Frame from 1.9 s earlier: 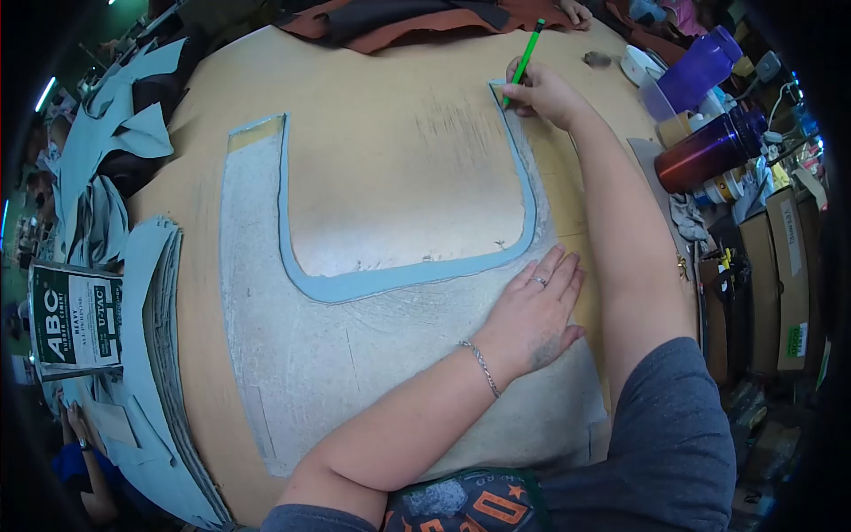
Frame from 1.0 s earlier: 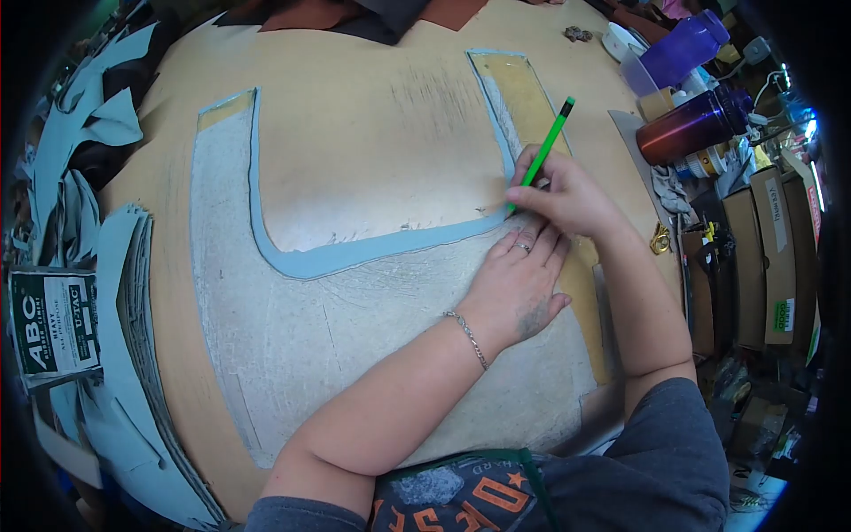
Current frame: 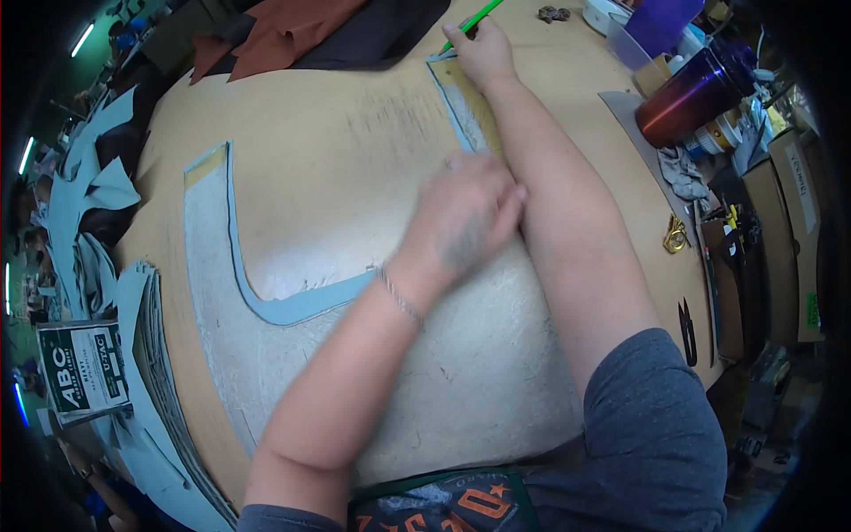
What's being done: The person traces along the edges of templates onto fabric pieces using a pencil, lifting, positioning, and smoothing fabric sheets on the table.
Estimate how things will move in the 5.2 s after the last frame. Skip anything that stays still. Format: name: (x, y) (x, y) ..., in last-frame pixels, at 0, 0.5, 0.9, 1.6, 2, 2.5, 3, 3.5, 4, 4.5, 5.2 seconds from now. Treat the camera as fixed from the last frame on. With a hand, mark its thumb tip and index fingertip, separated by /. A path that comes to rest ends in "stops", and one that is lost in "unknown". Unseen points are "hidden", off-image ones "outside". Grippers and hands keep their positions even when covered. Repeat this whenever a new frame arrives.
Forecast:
green pencil: (476, 19) (504, 18) (532, 26) (596, 116) (557, 59) (628, 236) (657, 366) (586, 114) (664, 425) (653, 424) (579, 409)
U-shaped template with yellow tape: (425, 352) (425, 352) (425, 352) (425, 352) (425, 352) (425, 352) (425, 352) (425, 352) (425, 352) (425, 352) (386, 381)
left hand: (513, 199)/(508, 195) (492, 128)/(464, 81) (508, 142)/(465, 85) (514, 150)/(466, 86) (512, 150)/(469, 84) (556, 261)/(541, 180) (594, 384)/(584, 291) (593, 380)/(584, 290) (588, 374)/(584, 290) (296, 447)/(263, 424) (217, 458)/(214, 435)
right hand: (444, 27)/(458, 32) (484, 31)/(493, 24) (499, 33)/(512, 36) (554, 124)/(564, 120) (525, 76)/(535, 76) (599, 234)/(608, 231) (627, 358)/(632, 354) (554, 128)/(561, 124) (631, 415)/(637, 411) (644, 441)/(644, 432) (575, 435)/(598, 412)

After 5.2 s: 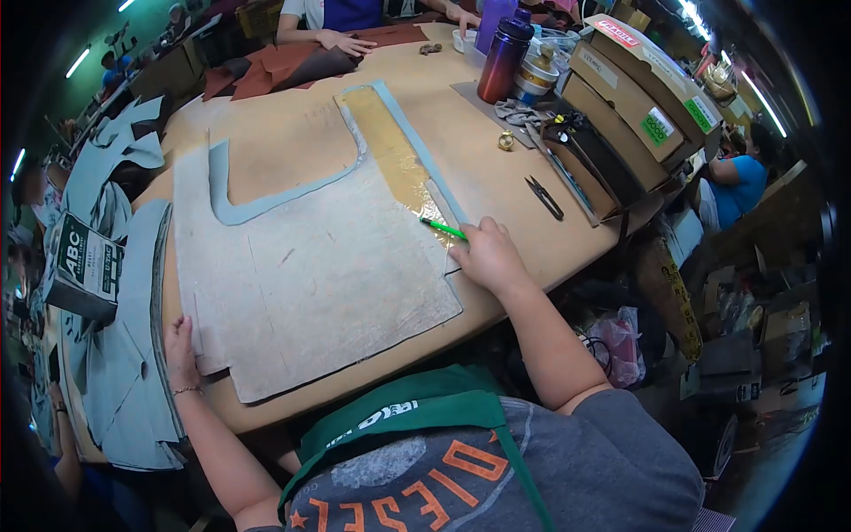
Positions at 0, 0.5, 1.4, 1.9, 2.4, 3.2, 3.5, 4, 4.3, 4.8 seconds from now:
green pencil: (445, 229) (463, 209) (477, 178) (484, 168) (484, 169) (474, 183) (470, 185) (464, 190) (433, 220) (385, 164)
U-shaped template with yellow tape: (319, 259) (319, 270) (372, 258) (364, 238) (353, 238) (334, 272) stops
light blue U-shaped fabric piece: (282, 198) (282, 198) (199, 314) (131, 504) outside outside stops
light blue U-shaped fabric piece: (126, 339) (126, 339) (126, 339) (126, 339) (126, 339) (126, 339) (125, 383) (198, 340) (284, 347) (311, 317)
left hand: (182, 317)/(184, 311) (192, 329)/(184, 317) (125, 307)/(139, 282) unknown
right hand: (453, 254)/(467, 238) (459, 233)/(474, 226) (476, 193)/(489, 191) (481, 180)/(498, 173) (485, 177)/(505, 168) (477, 194)/(490, 190) (473, 197)/(487, 195) (468, 199)/(480, 198) (427, 234)/(448, 239) (387, 176)/(395, 165)

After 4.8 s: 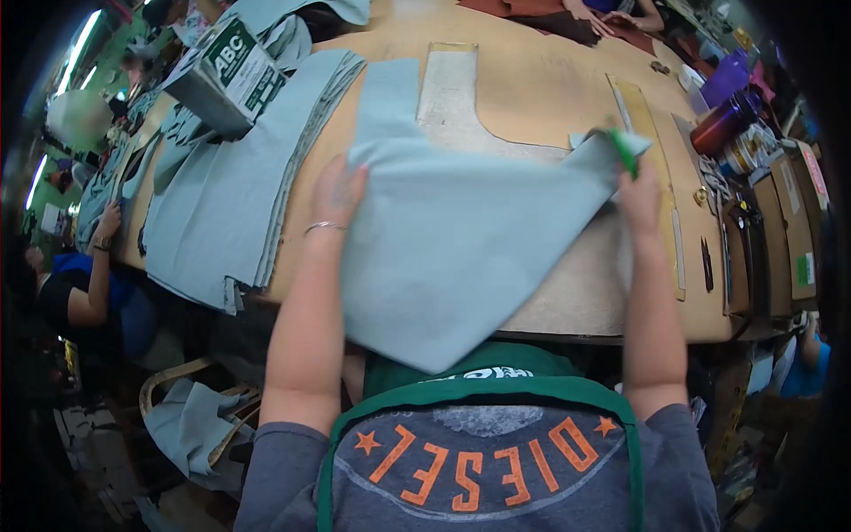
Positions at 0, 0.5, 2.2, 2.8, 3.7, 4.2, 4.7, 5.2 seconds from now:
green pencil: (624, 152) (621, 245) hidden (663, 206) (682, 212) (771, 219) (814, 257) (805, 274)
U-shaped template with yellow tape: (578, 279) (578, 279) (578, 279) (578, 279) (539, 322) (708, 203) (740, 160) (746, 137)
light blue U-shaped fabric piece: (459, 239) (490, 222) hidden (517, 181) (522, 210) (532, 205) (531, 211) hidden
left hand: (368, 166)/(349, 161) (422, 252)/(417, 243) unknown
right hand: (621, 163)/(629, 158) (618, 250)/(633, 267) unknown

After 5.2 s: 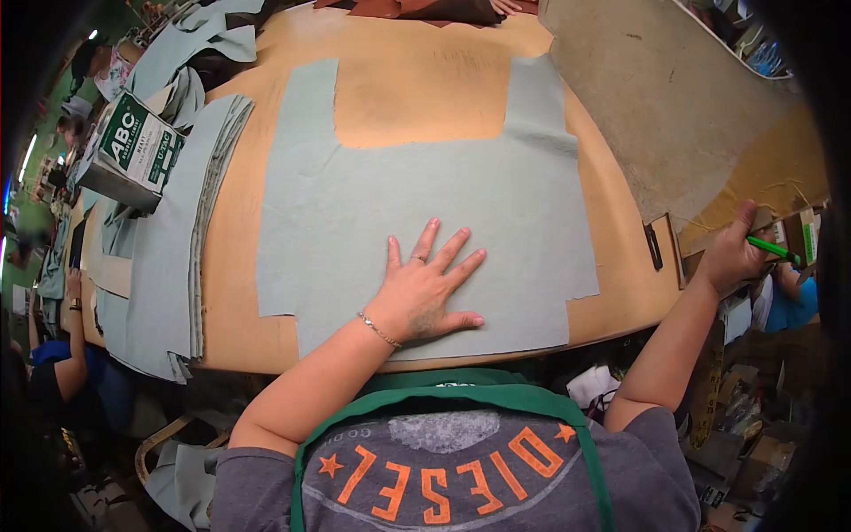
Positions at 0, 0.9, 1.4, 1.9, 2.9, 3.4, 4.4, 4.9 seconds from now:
green pencil: (773, 249) (792, 285) (767, 288) (778, 258) (578, 178) (592, 240) (604, 182) (604, 183)
U-shaped template with yellow tape: (672, 113) (632, 121) (663, 127) (558, 157) (428, 226) (432, 210) (423, 199) (418, 201)
light blue U-shaped fabric piece: hidden hidden (435, 229) (425, 118) stops
right hand: (750, 202)/(750, 201) (769, 240)/(773, 233) (747, 240)/(753, 237) (750, 246)/(743, 223) (570, 196)/(590, 186) (585, 260)/(598, 240) (590, 204)/(594, 206) (589, 208)/(595, 207)

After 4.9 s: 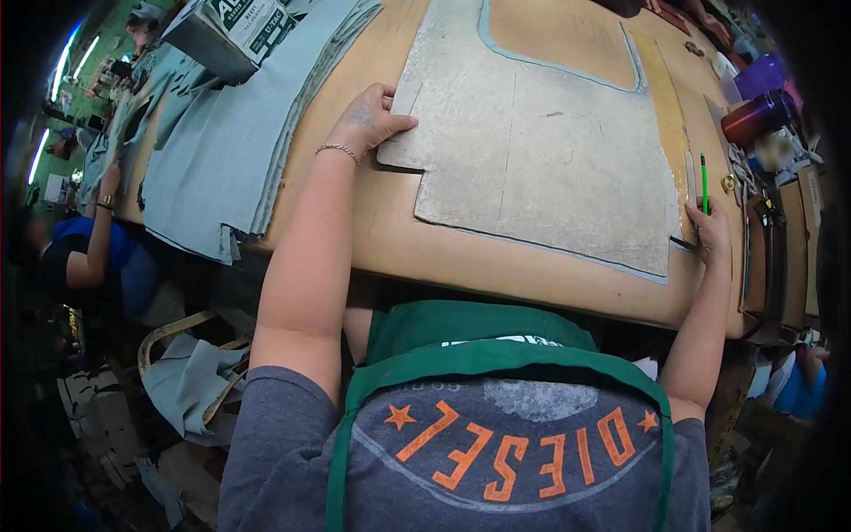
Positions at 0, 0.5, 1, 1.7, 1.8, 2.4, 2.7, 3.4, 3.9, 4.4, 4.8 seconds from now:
green pencil: (705, 184) (701, 187) (697, 191) (699, 191) (699, 192) (456, 138) (424, 140) (505, 176) (516, 227) (714, 280) (515, 218)
U-shaped template with yellow tape: (539, 140) (540, 144) (552, 151) (543, 141) stops
left hand: (418, 124)/(401, 100) (418, 131)/(398, 97) (418, 128)/(400, 92) (416, 130)/(397, 104) (416, 129)/(394, 98) (404, 144)/(379, 93) (406, 152)/(378, 93) (408, 153)/(380, 91) (522, 196)/(521, 130) unknown
right hand: (687, 201)/(691, 203) (685, 207)/(693, 209) (681, 209)/(692, 209) (683, 210)/(695, 207) (684, 210)/(694, 208) (415, 145)/(420, 146) (387, 156)/(398, 154) (453, 186)/(465, 187) (475, 231)/(483, 229) (683, 271)/(687, 271) (470, 226)/(484, 218)

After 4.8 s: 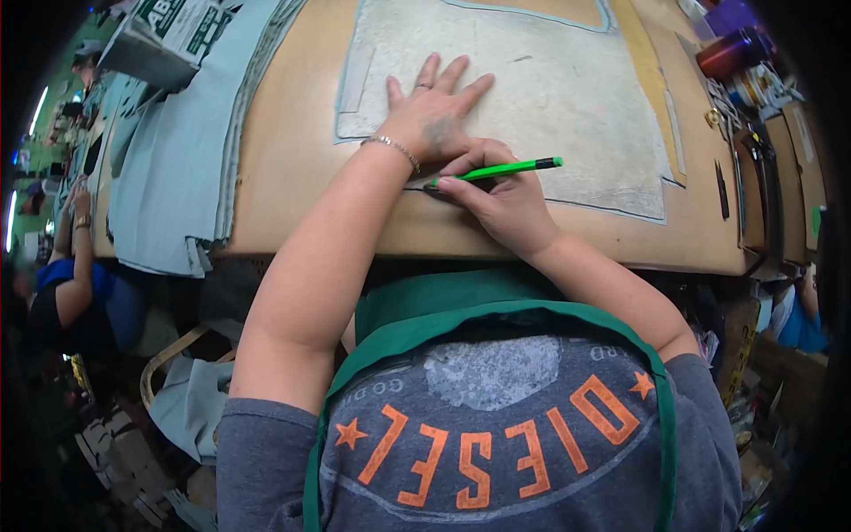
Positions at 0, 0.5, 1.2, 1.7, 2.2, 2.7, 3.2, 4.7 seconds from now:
green pencil: (495, 170) (450, 169) (732, 234) (716, 203) (705, 199) (706, 226) (705, 179) outside
left hand: (493, 153)/(486, 78) (481, 160)/(486, 80) (484, 176)/(485, 79) (621, 192)/(635, 146) unknown
right hand: (445, 186)/(460, 176) (404, 189)/(419, 179) (703, 222)/(707, 225) (703, 187)/(697, 190) (687, 181)/(683, 188) (683, 199)/(681, 204) (685, 167)/(683, 173) (447, 4)/(455, 6)

